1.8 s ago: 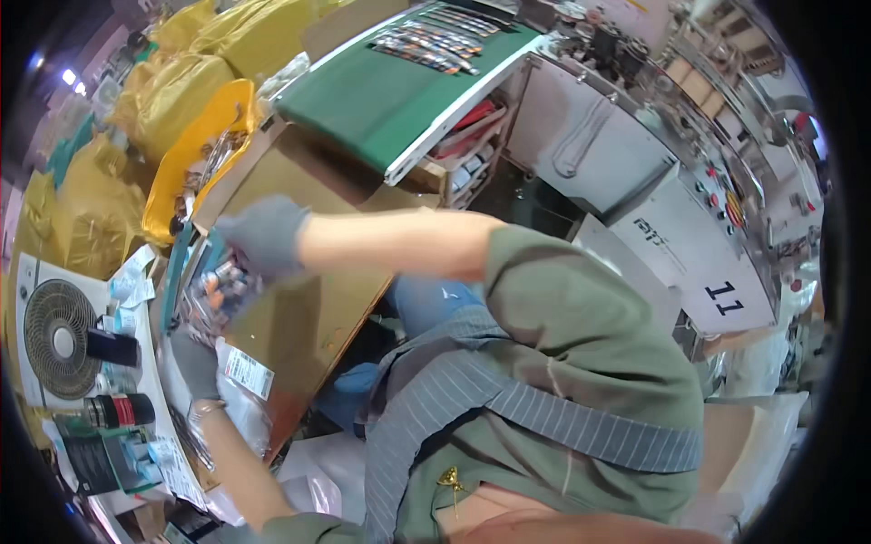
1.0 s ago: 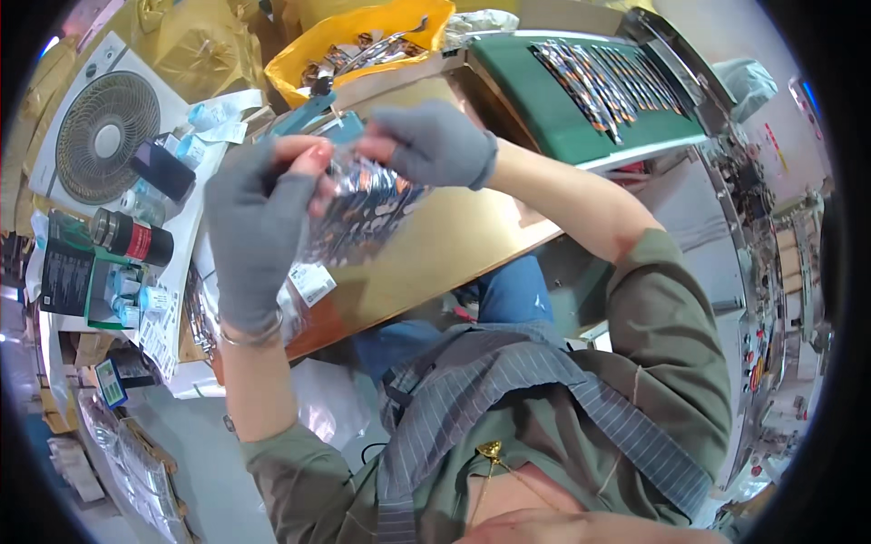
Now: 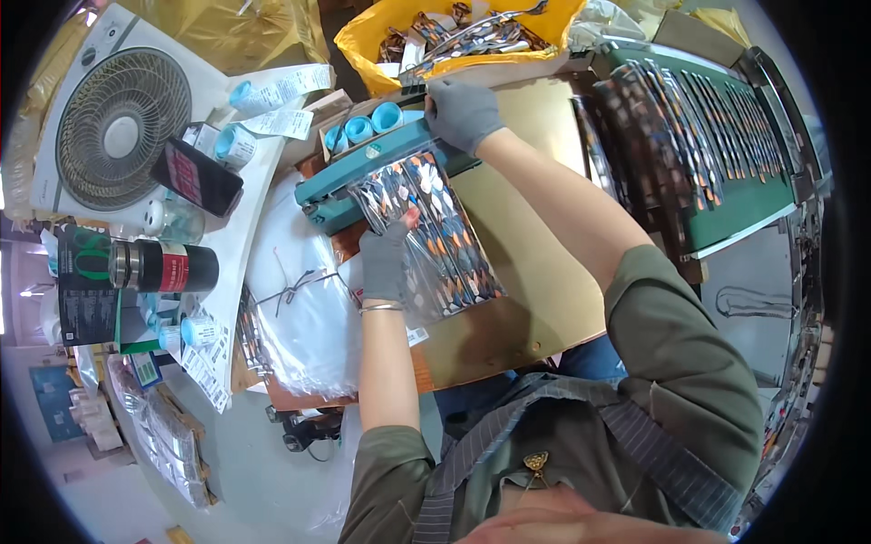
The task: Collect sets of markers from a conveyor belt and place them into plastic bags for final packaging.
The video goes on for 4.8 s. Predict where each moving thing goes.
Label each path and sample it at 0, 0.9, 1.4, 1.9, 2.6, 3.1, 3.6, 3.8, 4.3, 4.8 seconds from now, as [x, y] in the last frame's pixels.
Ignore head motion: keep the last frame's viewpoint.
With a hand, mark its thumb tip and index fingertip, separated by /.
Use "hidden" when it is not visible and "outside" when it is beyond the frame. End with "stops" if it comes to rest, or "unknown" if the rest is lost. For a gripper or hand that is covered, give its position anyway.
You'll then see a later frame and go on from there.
clear bag of patterned markers: [429, 238] [422, 263] stops
large translucent plastic sack: [333, 490] [348, 479] [339, 517] [341, 513] [341, 513] [341, 513] [385, 474] [378, 479] [357, 506] [357, 506]
blue-backed label sheet: [197, 333] [197, 333] [197, 333] [197, 333] [280, 476] [359, 431] [353, 312] [206, 262] hidden hidden
left hand: [415, 211]/[404, 201] [338, 491]/[305, 486] [289, 505]/[301, 509] [266, 524]/[275, 519] [249, 497]/[243, 488] [272, 515]/[275, 509] [323, 475]/[330, 469] [312, 489]/[320, 481] [256, 515]/[246, 495] [535, 202]/[514, 196]
right hand: [430, 100]/[438, 102] [393, 486]/[367, 486] [390, 506]/[380, 504] [244, 388]/[223, 386] [276, 496]/[281, 489] [331, 481]/[322, 475] [311, 376]/[309, 355] [203, 318]/[196, 305] [424, 357]/[418, 339] [688, 124]/[702, 121]

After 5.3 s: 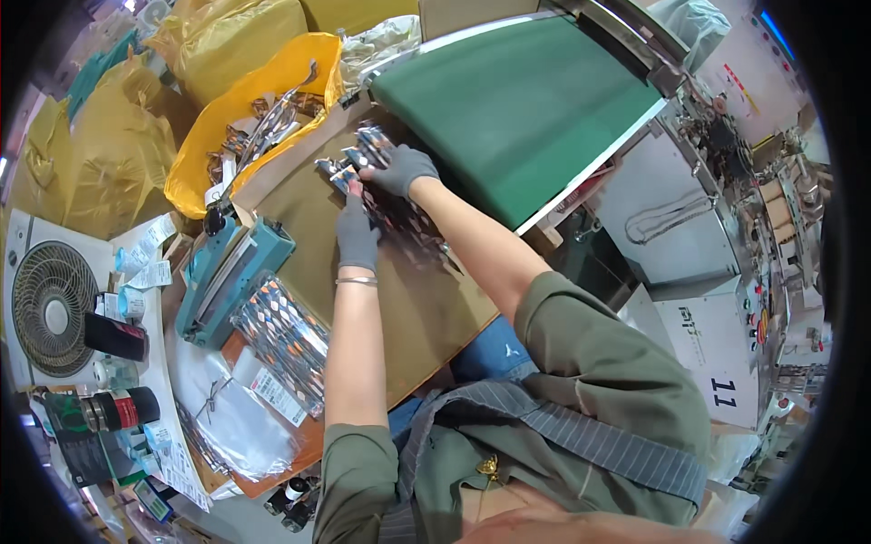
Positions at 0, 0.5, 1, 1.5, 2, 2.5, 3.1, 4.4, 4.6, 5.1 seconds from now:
teal heat sealer arm: [204, 269] [204, 269] [204, 269] [204, 269] [204, 269] [204, 269] [204, 269] [204, 269] [204, 269] [172, 304]
bundle of patterned markers: [392, 201] [376, 215] [314, 204] [406, 404] [403, 431] [412, 410] [426, 387] [316, 365] [319, 353] [295, 332]
small clear plastic bag: hidden hidden hidden hidden [239, 412] [287, 369] [403, 362] [317, 354] [318, 347] [295, 331]
left hand: [357, 183]/[358, 196] [364, 197]/[359, 204] [351, 235]/[323, 213] [379, 384]/[372, 336] [218, 417]/[221, 417] [239, 369]/[247, 356] [394, 387]/[383, 389] [328, 369]/[293, 331] [284, 339]/[278, 329] [235, 307]/[240, 302]
right hand: [364, 173]/[397, 172] [373, 170]/[401, 151] [338, 227]/[331, 193] [340, 393]/[307, 349] [333, 396]/[328, 400] [361, 368]/[326, 348] [436, 378]/[440, 367] [251, 293]/[278, 279] [243, 298]/[265, 290] [156, 251]/[167, 218]

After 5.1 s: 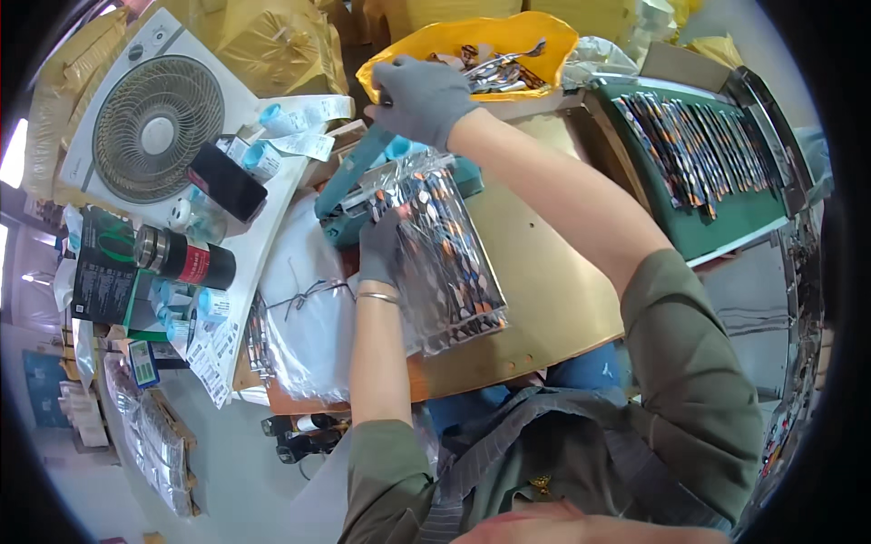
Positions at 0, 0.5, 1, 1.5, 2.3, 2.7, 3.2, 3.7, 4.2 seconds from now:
clear bag of patterned markers: [446, 278] [454, 285] [461, 292] [350, 516] [364, 478] [364, 478] hidden hidden hidden
teal heat sealer arm: [354, 166] [385, 176] [388, 167] stops
large translucent plastic sack: [320, 500] [320, 500] [332, 501] [345, 501] [339, 427] [322, 459] [316, 466] stops
white barcode label: hidden hidden hidden hidden hidden [413, 313] [453, 380] [469, 389] [462, 381]
bundle of patterned markers: [438, 258] [441, 258] [452, 262] [336, 494] [357, 479] [357, 479] hidden hidden hidden
small clear plastic bag: [435, 258] [439, 258] [452, 262] [336, 494] [357, 479] [357, 479] hidden hidden hidden
left hand: [400, 206]/[402, 206] [418, 240]/[400, 240] [433, 240]/[419, 244] [306, 539]/outside [296, 535]/[304, 525] outside [426, 412]/[431, 405] [459, 425]/[438, 410] [449, 399]/[434, 388]
right hand: [372, 109]/[394, 90] [442, 131]/[448, 135] [468, 268]/[463, 240] outside/[306, 512] [272, 370]/[275, 382] [364, 353]/[339, 302] [458, 447]/[443, 433] [466, 408]/[461, 409] [467, 391]/[463, 383]

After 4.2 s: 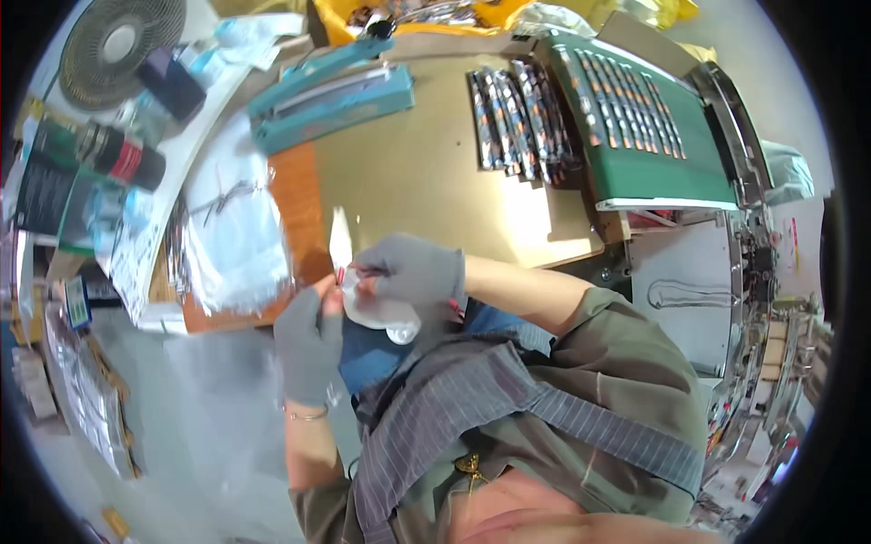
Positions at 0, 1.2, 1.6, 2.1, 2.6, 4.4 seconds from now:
white barcode label: [370, 296] [285, 399] [273, 394] [282, 385] [308, 378] hidden
bundle of patterned markers: [524, 122] [524, 122] [524, 122] [524, 122] [524, 122] [464, 151]
left hand: [346, 297]/[332, 285] [253, 409]/[259, 401] [223, 439]/[227, 420] [198, 402]/[198, 409] [205, 410]/[199, 415] [454, 209]/[444, 160]
right hand: [365, 289]/[362, 284] [261, 294]/[197, 208] [288, 372]/[276, 361] [294, 392]/[296, 387] [299, 384]/[308, 377] [443, 204]/[443, 107]

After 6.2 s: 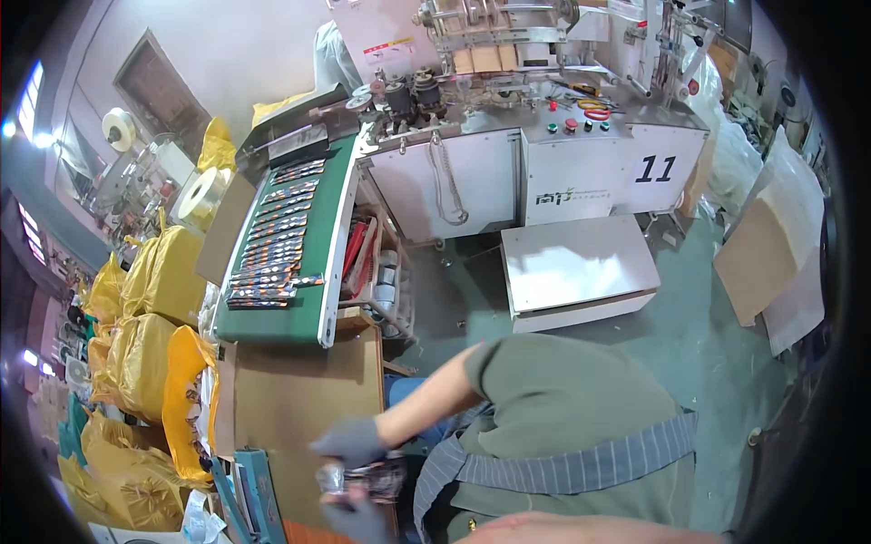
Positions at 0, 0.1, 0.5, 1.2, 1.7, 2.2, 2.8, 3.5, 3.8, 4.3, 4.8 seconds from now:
teal heat sealer arm: [229, 500] [229, 500] [229, 500] [229, 500] [245, 494] [244, 496] [224, 505] [228, 498] [240, 501] [231, 497] [230, 497]
bundle of patterned markers: [365, 481] [312, 507] [286, 444] [273, 505] [285, 494] [278, 496] [305, 539] [283, 508] [284, 502] [285, 502] [304, 522]
small clear plastic bag: [357, 481] [312, 508] [283, 446] [267, 505] [283, 496] [276, 497] [301, 539] [280, 508] [283, 503] [283, 502] [304, 522]
left hand: [335, 494]/[328, 489] [308, 513]/[295, 508] [244, 475]/[250, 472] [275, 493]/[268, 489] [278, 496]/[274, 494] [275, 497]/[272, 496] [302, 531]/[298, 529] [287, 504]/[284, 502] [279, 504]/[277, 504] [280, 505]/[277, 503] outside
right hand: [343, 464]/[331, 452] [297, 475]/[282, 468] [261, 402]/[255, 399] [233, 472]/[243, 464] [214, 460]/[215, 451] [224, 453]/[225, 445] [450, 524]/[437, 532] [188, 451]/[198, 444] [207, 462]/[212, 455] [225, 460]/[217, 442] [382, 455]/[352, 441]

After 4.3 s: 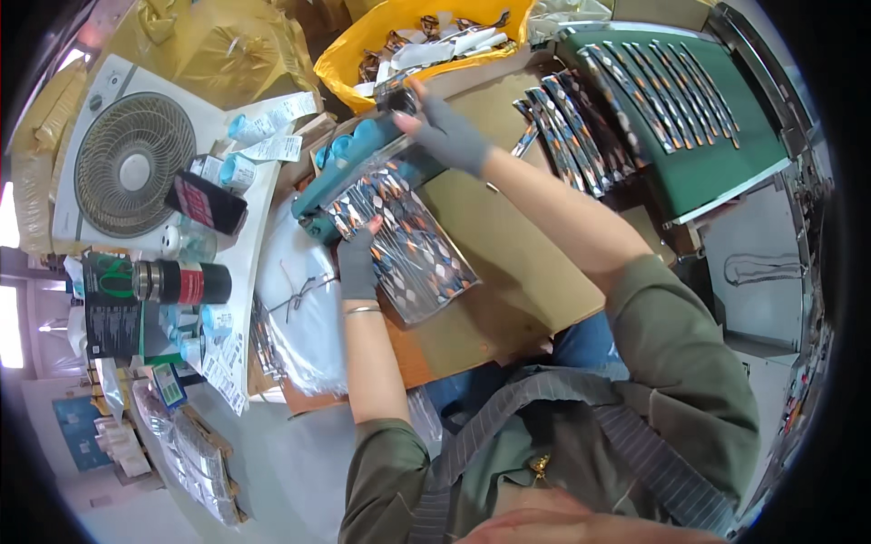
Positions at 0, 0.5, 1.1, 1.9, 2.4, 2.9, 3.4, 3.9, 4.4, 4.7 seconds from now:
bundle of patterned markers: [408, 245] [395, 283] stops
small clear plastic bag: [406, 242] [394, 283] stops
bundle of patterned markers: [578, 133] [578, 133] [578, 133] [562, 142] [522, 153] [555, 379] [545, 373] [579, 372] [584, 216] [598, 280]
small clear plastic bag: hidden [319, 329] [453, 315] [479, 169] [522, 256] [517, 270] [510, 288] [564, 346] [569, 200] [573, 246]
left hand: [379, 220]/[372, 208] [313, 332]/[312, 330] [430, 324]/[438, 305] [538, 134]/[508, 132] [530, 192]/[508, 153] [495, 331]/[513, 279] [560, 344]/[544, 315] [558, 290]/[541, 277] [507, 164]/[505, 150] [544, 199]/[539, 178]
right hand: [408, 132]/[415, 100] [526, 320]/[530, 280] [482, 302]/[500, 285] [552, 108]/[579, 113] [536, 184]/[520, 126] [494, 320]/[476, 241] [502, 263]/[478, 265] [601, 306]/[610, 296] [629, 127]/[626, 117] [638, 183]/[652, 116]

